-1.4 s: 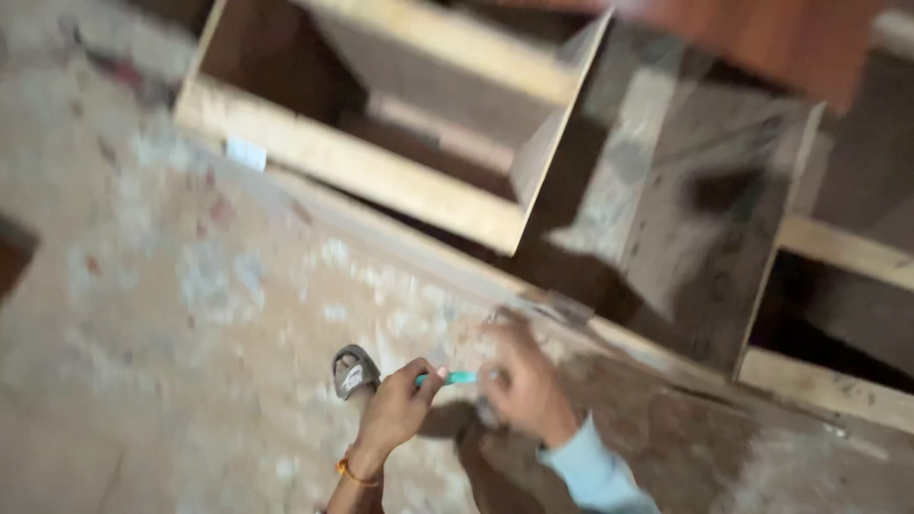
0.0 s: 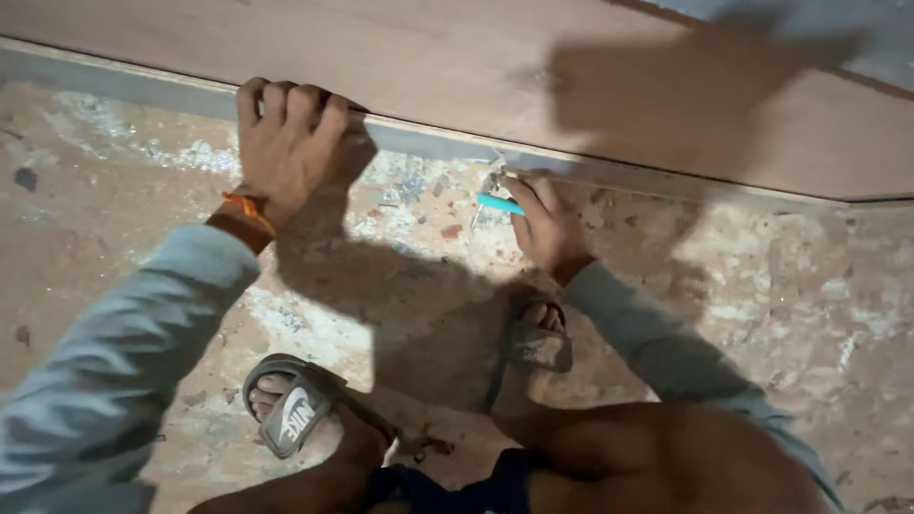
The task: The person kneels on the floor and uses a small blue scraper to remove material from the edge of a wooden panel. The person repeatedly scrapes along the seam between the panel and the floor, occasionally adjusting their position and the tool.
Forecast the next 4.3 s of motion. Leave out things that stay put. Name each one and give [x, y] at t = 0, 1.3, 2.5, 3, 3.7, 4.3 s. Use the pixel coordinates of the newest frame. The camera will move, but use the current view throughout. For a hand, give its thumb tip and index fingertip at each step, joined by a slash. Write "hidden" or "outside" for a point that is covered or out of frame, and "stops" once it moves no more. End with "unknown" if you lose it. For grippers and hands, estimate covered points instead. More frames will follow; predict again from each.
small turquoise scraper knife: [506, 206] [495, 205] [441, 203] [448, 192] stops
bunch of metal keys: [488, 188] [489, 203] [478, 145] stops
left hand: [343, 125]/[345, 90] [433, 143]/[386, 119] [436, 157]/[352, 93] [429, 148]/[384, 83] [462, 165]/[438, 105] [423, 147]/[357, 101]
right hand: [520, 213]/[510, 182] [495, 215]/[491, 181] [476, 208]/[477, 181] [515, 178]/[575, 136] [467, 160]/[535, 113] [474, 191]/[489, 125]

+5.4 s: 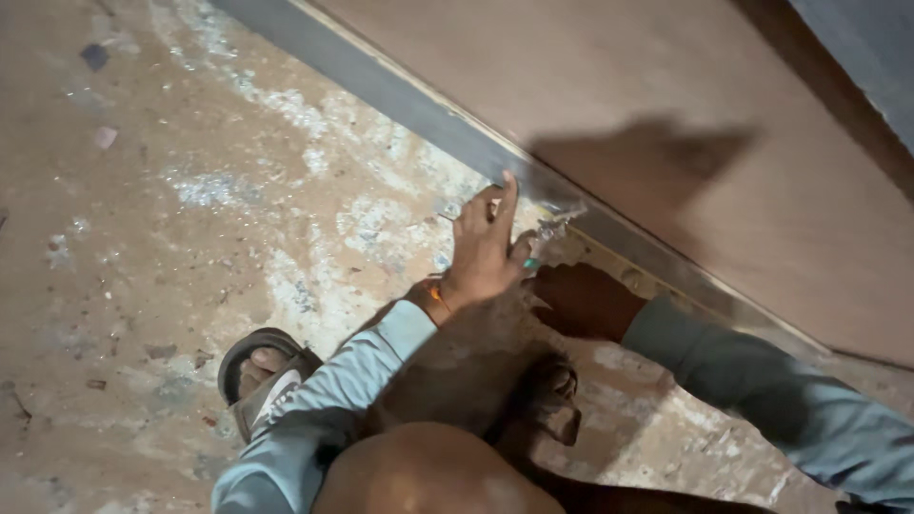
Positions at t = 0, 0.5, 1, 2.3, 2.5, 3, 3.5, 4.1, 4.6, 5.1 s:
left hand: [529, 242]/[507, 172] [507, 208]/[460, 142] [463, 166]/[425, 107] [399, 103]/[357, 90] [396, 113]/[348, 88] [419, 154]/[432, 110] [466, 155]/[449, 122] [485, 186]/[488, 160] [464, 176]/[471, 132] [459, 170]/[479, 118]
right hand: [536, 314]/[532, 291] [545, 315]/[541, 298] [549, 335]/[543, 310] [542, 335]/[533, 312] [566, 319]/[559, 298] [568, 284]/[564, 259] [560, 276]/[546, 246] [594, 291]/[618, 292] [631, 306]/[670, 319] [629, 307]/[672, 321]

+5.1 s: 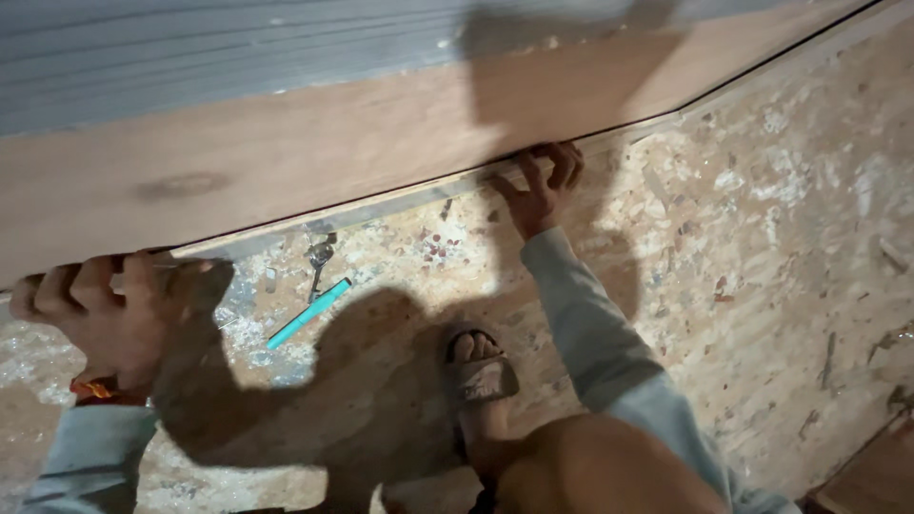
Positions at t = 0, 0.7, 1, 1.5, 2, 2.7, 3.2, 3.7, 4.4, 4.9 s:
small turquoise scraper knife: [308, 314] [308, 314] [308, 314] [308, 314] [308, 314] [308, 314] [308, 309] [343, 334] [331, 275] [366, 310]
left hand: [205, 271]/[141, 239] [195, 264]/[134, 237] [204, 261]/[140, 237] [207, 260]/[147, 239] [207, 265]/[147, 239] [254, 380]/[267, 357] [290, 344]/[293, 323] [338, 362]/[337, 337] [336, 295]/[324, 279] [382, 320]/[380, 306]
right hand: [486, 173]/[516, 150] [449, 192]/[522, 152] [427, 200]/[503, 159] [413, 208]/[498, 156] [407, 205]/[487, 161] [402, 216]/[486, 152] [400, 221]/[508, 164] [402, 223]/[513, 164] [390, 223]/[459, 166] [400, 330]/[390, 300]

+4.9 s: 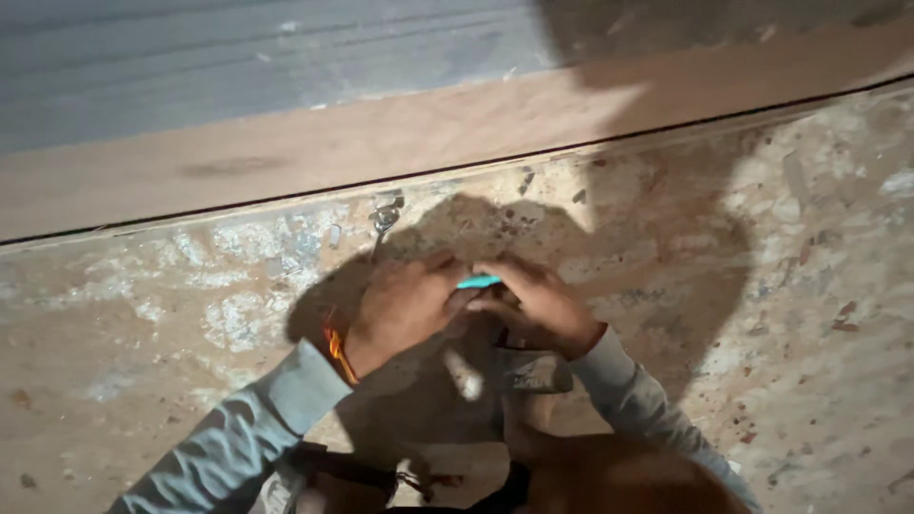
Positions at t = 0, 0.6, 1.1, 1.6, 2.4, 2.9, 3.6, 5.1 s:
small turquoise scraper knife: [470, 284] [505, 217] [535, 160] [533, 157] [531, 161] [514, 167] [529, 162] [564, 165]
left hand: [464, 291]/[463, 275] [466, 296]/[473, 268] [454, 293]/[465, 260] [451, 203]/[463, 152] [454, 199]/[475, 159] [460, 204]/[479, 162] [460, 203]/[482, 160] [450, 208]/[507, 169]
right hand: [479, 306]/[476, 272] [504, 275]/[481, 282] [563, 175]/[556, 163] [553, 168]/[542, 142] [539, 167]/[541, 149] [531, 173]/[528, 156] [547, 164]/[543, 156] [596, 155]/[565, 143]

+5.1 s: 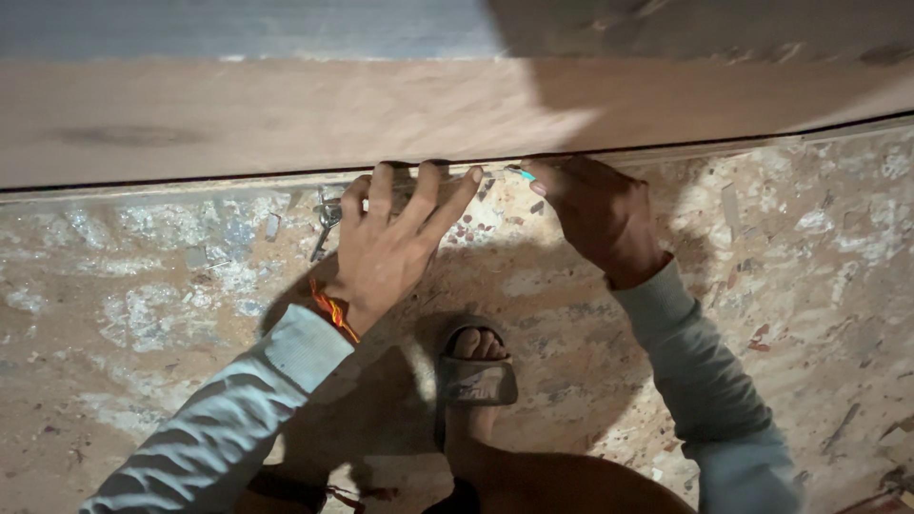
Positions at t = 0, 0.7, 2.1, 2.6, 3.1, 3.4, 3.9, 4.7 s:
small turquoise scraper knife: [528, 177] [525, 176] [512, 175] [517, 175] [500, 182] [503, 183] [520, 178] [542, 182]
left hand: [408, 214]/[469, 177] [411, 213]/[467, 177] [438, 207]/[456, 161] [435, 207]/[455, 165] [488, 190]/[435, 172] [492, 188]/[438, 174] [492, 186]/[432, 173] [437, 197]/[391, 180]
right hand: [558, 169]/[528, 155] [544, 179]/[535, 168] [530, 171]/[513, 163] [525, 176]/[518, 161] [523, 172]/[505, 165] [518, 181]/[511, 168] [532, 182]/[527, 170] [544, 195]/[544, 174]

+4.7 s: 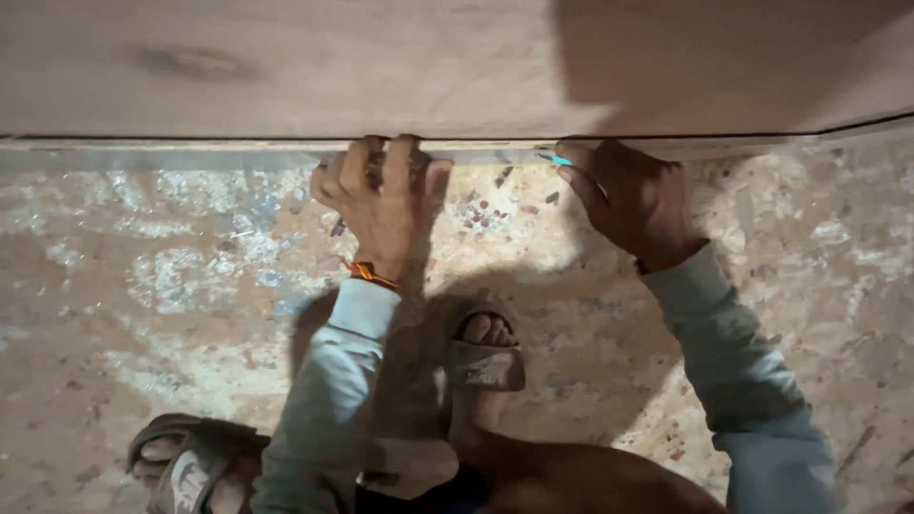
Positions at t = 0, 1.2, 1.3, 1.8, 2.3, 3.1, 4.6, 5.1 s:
small turquoise scraper knife: [561, 161] [517, 158] [512, 159] [512, 156] [502, 155] [509, 157] stops
left hand: [454, 162]/[409, 137] [462, 163]/[397, 144] [467, 165]/[402, 145] [476, 170]/[448, 142] [471, 162]/[466, 145] [471, 163]/[479, 150] [483, 162]/[469, 145] [488, 158]/[472, 139]
right hand: [562, 175]/[566, 153] [535, 166]/[526, 148] [536, 163]/[522, 145] [533, 158]/[516, 143] [510, 168]/[507, 143] [514, 167]/[514, 150] [522, 166]/[521, 146] [532, 165]/[527, 148]

